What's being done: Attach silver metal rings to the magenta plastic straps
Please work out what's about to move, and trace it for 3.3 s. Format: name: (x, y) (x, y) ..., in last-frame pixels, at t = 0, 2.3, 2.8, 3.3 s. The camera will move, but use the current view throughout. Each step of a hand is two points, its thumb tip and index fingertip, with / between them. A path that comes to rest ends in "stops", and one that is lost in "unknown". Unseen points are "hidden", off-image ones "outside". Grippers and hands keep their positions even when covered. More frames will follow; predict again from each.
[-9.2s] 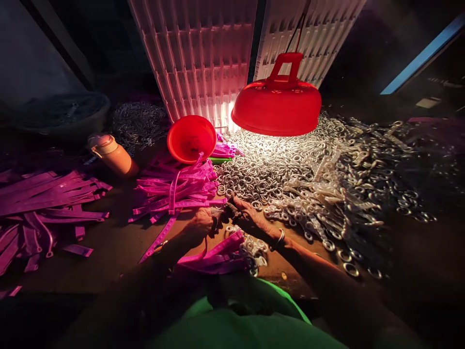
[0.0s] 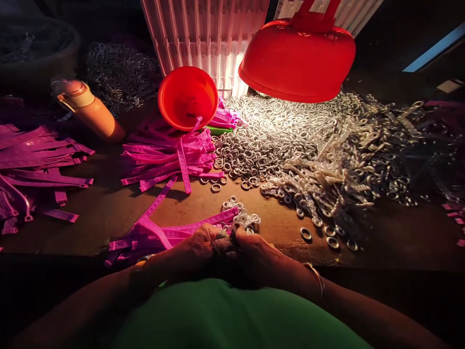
left hand: (241, 252)/(224, 259) (155, 182)/(163, 180) (181, 203)/(191, 199) (188, 191)/(191, 196)
right hand: (232, 257)/(230, 261) (278, 195)/(273, 188) unknown

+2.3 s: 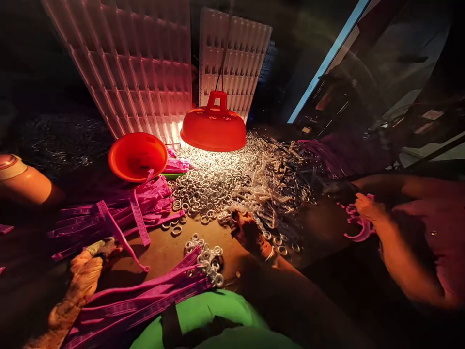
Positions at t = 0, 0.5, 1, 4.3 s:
left hand: (103, 244)/(115, 238) (137, 260)/(150, 251) (146, 243)/(150, 247) (171, 223)/(170, 225)

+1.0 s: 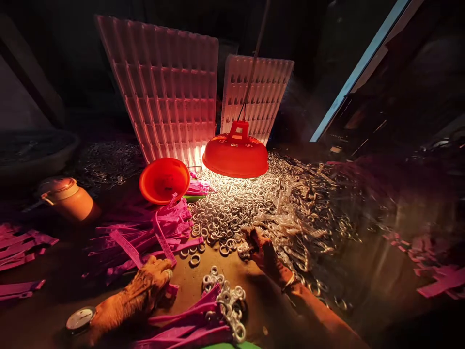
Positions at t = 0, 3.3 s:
left hand: (164, 272)/(168, 276) (190, 252)/(188, 253)
right hand: (250, 242)/(244, 239) (237, 215)/(228, 208)

